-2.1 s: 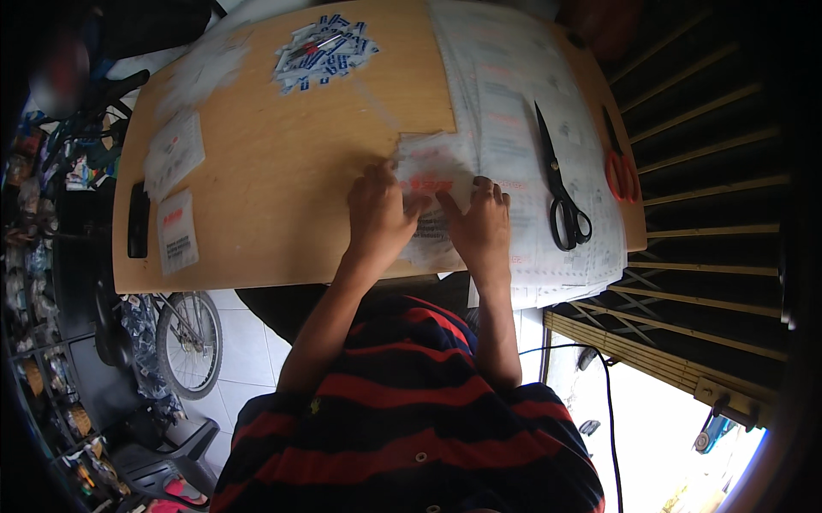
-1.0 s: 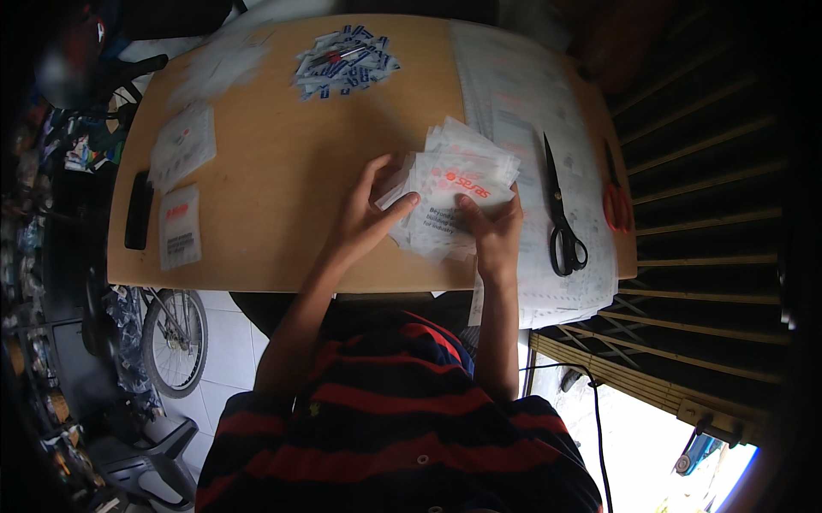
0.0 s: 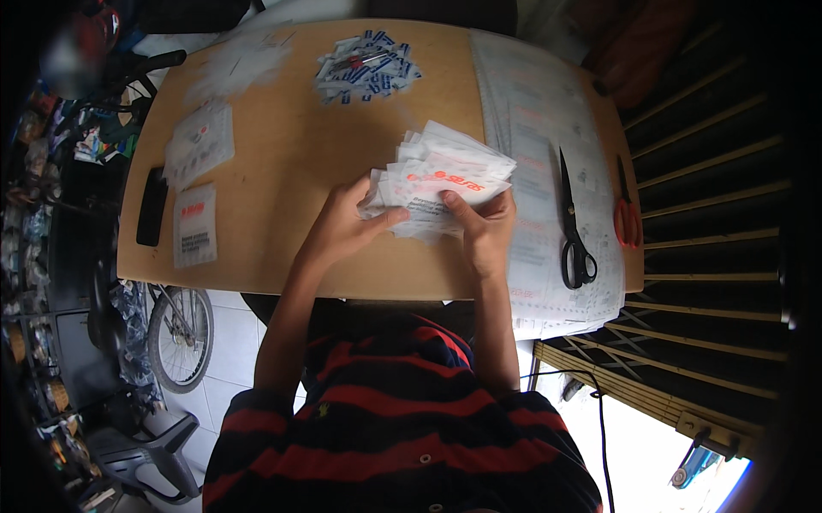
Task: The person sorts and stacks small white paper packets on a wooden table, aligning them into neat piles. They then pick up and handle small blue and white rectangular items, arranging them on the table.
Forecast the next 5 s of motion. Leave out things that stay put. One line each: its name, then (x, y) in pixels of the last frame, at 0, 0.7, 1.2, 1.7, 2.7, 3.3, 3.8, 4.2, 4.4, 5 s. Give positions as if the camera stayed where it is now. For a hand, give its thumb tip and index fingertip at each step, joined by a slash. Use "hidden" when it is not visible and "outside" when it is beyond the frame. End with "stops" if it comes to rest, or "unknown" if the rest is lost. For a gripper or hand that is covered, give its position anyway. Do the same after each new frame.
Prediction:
stack of white packets with orange lettering: (441, 181) (427, 175) (414, 192) (419, 198) (409, 332) (427, 321) (408, 330) (416, 337) (417, 334) (421, 322)
left hand: (404, 209)/(398, 189) (402, 193)/(395, 156) (399, 197)/(394, 174) (409, 198)/(405, 177) (362, 339)/(371, 326) (387, 362)/(391, 328) (375, 348)/(384, 312) (376, 391)/(384, 343) (376, 366)/(382, 332) (381, 332)/(381, 314)
right hand: (445, 193)/(466, 167) (419, 190)/(428, 172) (417, 197)/(427, 174) (420, 217)/(421, 195) (426, 351)/(423, 333) (433, 339)/(430, 311) (417, 350)/(408, 321) (424, 359)/(416, 322) (423, 359)/(416, 321) (424, 352)/(417, 319)

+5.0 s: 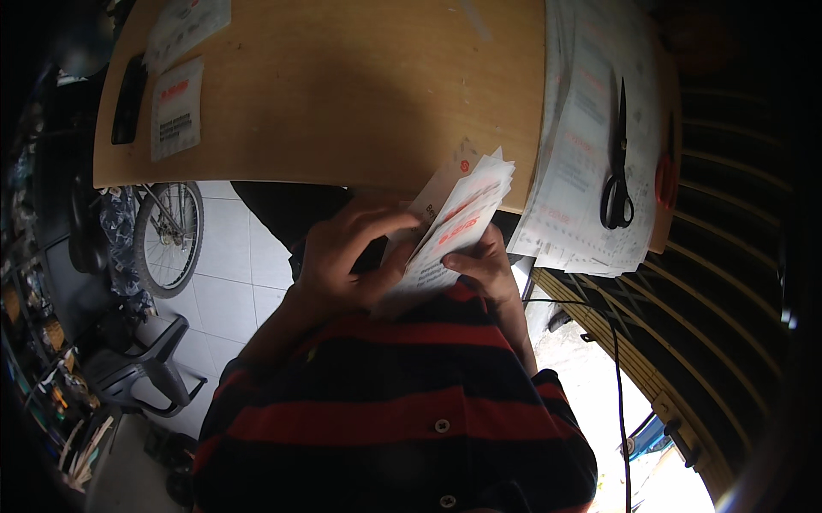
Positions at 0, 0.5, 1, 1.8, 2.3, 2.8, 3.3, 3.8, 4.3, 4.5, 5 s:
stack of white packets with orange lettering: (448, 228) (442, 221) (449, 214) (422, 216) (433, 246) (448, 251) (451, 249) (459, 257) (468, 267) (473, 262) (453, 243)
left hand: (401, 236)/(406, 214) (379, 225)/(380, 210) (370, 252)/(364, 213) (415, 270)/(412, 222) (423, 294)/(433, 248) (421, 291)/(426, 240) (378, 266)/(386, 248) (433, 254)/(442, 238) (441, 248)/(450, 234) (435, 260)/(443, 246) (405, 248)/(413, 222)
right hand: (442, 263)/(439, 223) (442, 252)/(443, 215) (451, 249)/(452, 211) (442, 239)/(443, 201) (450, 293)/(429, 210) (527, 261)/(446, 150) (556, 274)/(498, 157) (523, 300)/(472, 158) (510, 323)/(486, 170) (512, 314)/(504, 169) (503, 263)/(488, 161)

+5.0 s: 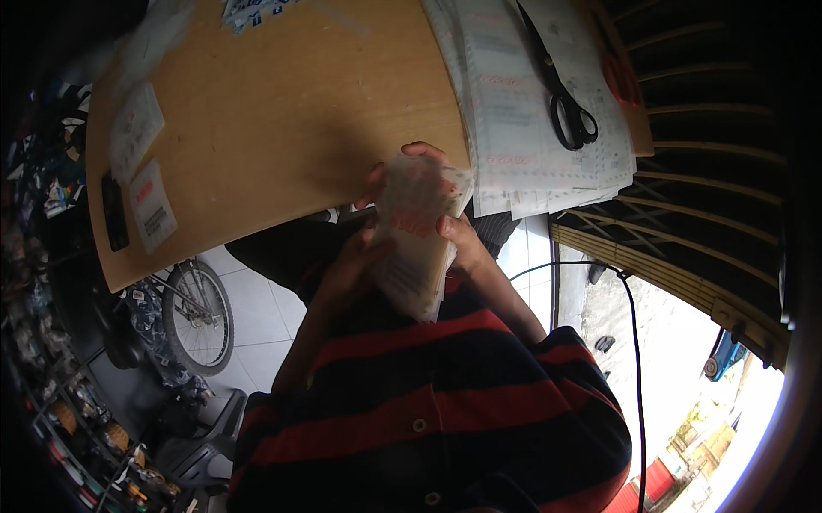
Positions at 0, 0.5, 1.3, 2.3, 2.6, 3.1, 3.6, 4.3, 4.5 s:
stack of white packets with orange lettering: (419, 231) (399, 227) (412, 242) (423, 227) (386, 234) (375, 250) (380, 266) (379, 254) (376, 255)
left hand: (389, 253)/(389, 228) (417, 293)/(378, 220) (397, 279)/(390, 230) (416, 296)/(402, 255) (391, 268)/(369, 226) (370, 264)/(372, 224) (371, 256)/(384, 208) (337, 211)/(343, 202) (335, 215)/(338, 205)
right hand: (444, 227)/(405, 142) (377, 242)/(390, 148) (500, 206)/(435, 135) (429, 267)/(404, 204) (400, 270)/(370, 193) (406, 272)/(357, 220) (397, 268)/(352, 233) (416, 241)/(347, 247) (425, 246)/(351, 247)

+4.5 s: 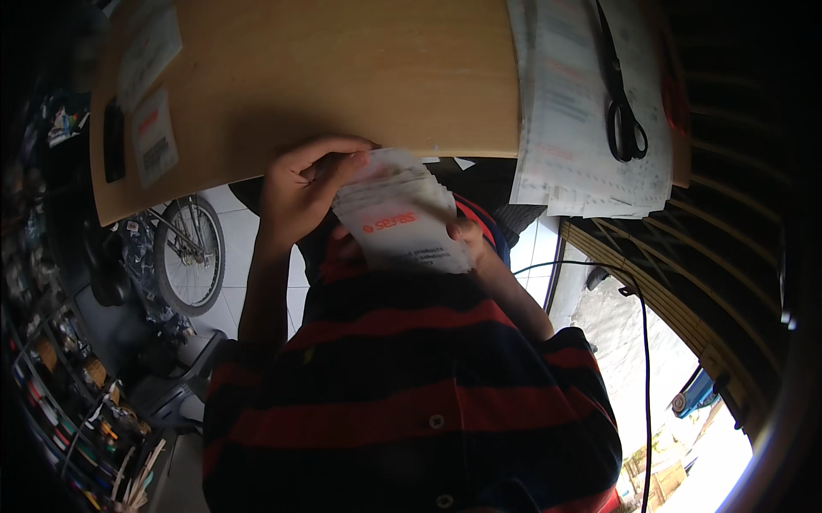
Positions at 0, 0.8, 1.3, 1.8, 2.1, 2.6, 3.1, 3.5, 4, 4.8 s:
stack of white packets with orange lettering: (401, 217) (443, 191) (478, 117) (416, 9) (402, 44) (409, 33) (412, 47) (383, 25) (395, 30) (389, 0)
left hand: (362, 164)/(367, 153) (456, 253)/(418, 143) (435, 179)/(362, 56) (405, 44)/(388, 15) (388, 50)/(375, 28) (395, 47)/(383, 24) (399, 63)/(390, 40) (375, 37)/(369, 19) (371, 46)/(370, 30) (378, 18)/outside
right hand: (459, 218)/(371, 202) (448, 237)/(435, 106) (527, 146)/(511, 2) (429, 37)/outside (413, 45)/(424, 18) (413, 43)/(427, 25) (413, 56)/(422, 42) (421, 33)/(431, 7) (428, 32)/(434, 12) outside

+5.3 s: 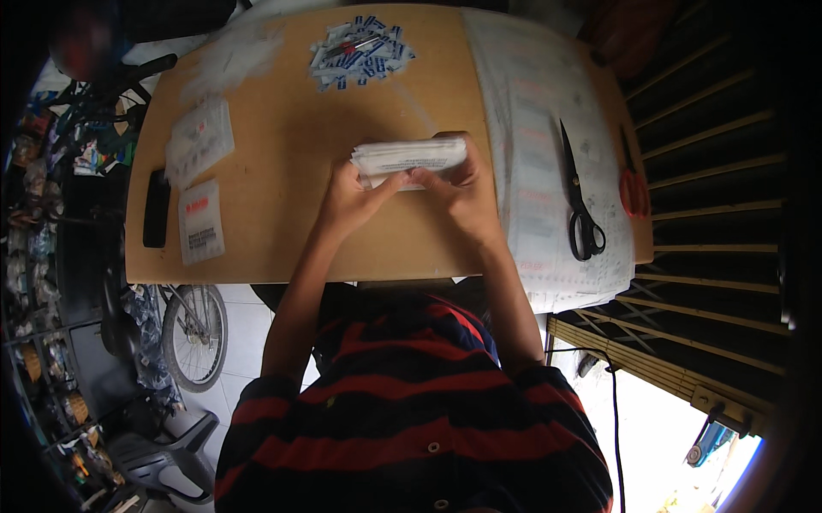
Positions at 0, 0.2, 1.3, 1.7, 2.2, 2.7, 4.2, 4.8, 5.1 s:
stack of white packets with orange lettering: (408, 162) (413, 164) (392, 173) (388, 176) (190, 225) (195, 228) (210, 237) stops
stack of translucent packets with round orange logo: (200, 141) (200, 141) (200, 141) (200, 141) (200, 141) (200, 141) (225, 139) (252, 119) (275, 90)
single translucent packet with round orange logo: hidden hidden hidden hidden hidden hidden hidden (240, 78) (268, 46)
left hand: (404, 176)/(400, 159) (404, 178)/(401, 161) (375, 181)/(362, 167) (382, 190)/(373, 174) (198, 229)/(192, 219) (201, 227)/(188, 223) (221, 139)/(203, 136) (241, 115)/(218, 101) (260, 96)/(234, 77)
right hand: (415, 171)/(427, 151) (413, 175)/(422, 157) (420, 178)/(422, 164) (419, 188)/(422, 172) (216, 197)/(211, 173) (217, 204)/(210, 179) (223, 128)/(237, 120) (257, 103)/(280, 81) (290, 91)/(294, 76)

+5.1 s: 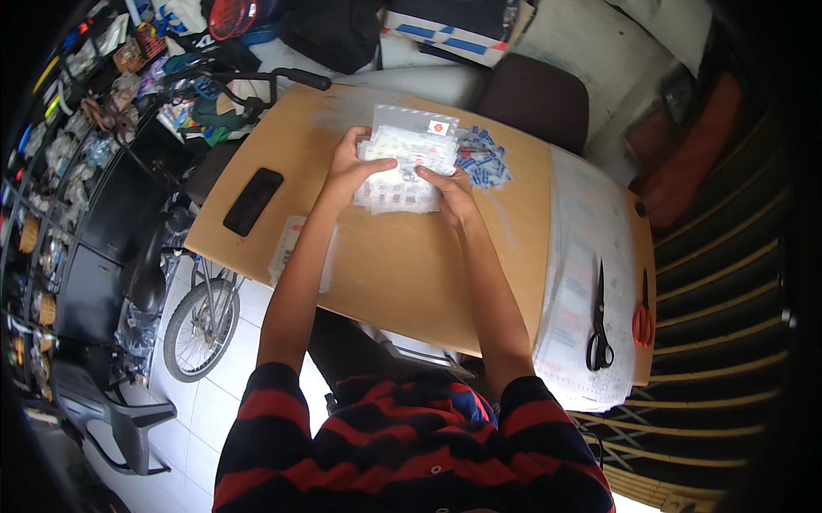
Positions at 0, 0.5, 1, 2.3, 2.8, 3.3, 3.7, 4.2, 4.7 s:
stack of translucent packets with round orange logo: (407, 163) (484, 225) (481, 229) (480, 234) (477, 234) (485, 234) (491, 238) (478, 238) (484, 234)
single translucent packet with round orange logo: (415, 124) (491, 204) (483, 201) (484, 207) (473, 215) (481, 207) (499, 220) (504, 190) (469, 251)
left hand: (396, 163)/(377, 134) (470, 241)/(463, 220) (468, 246)/(463, 228) (444, 252)/(443, 223) (461, 246)/(457, 226) (467, 233)/(464, 215) (490, 208)/(494, 203) (481, 163)/(486, 158) (468, 229)/(469, 215)
right hand: (418, 170)/(421, 158) (490, 241)/(500, 220) (488, 244)/(496, 228) (482, 249)/(490, 232) stops

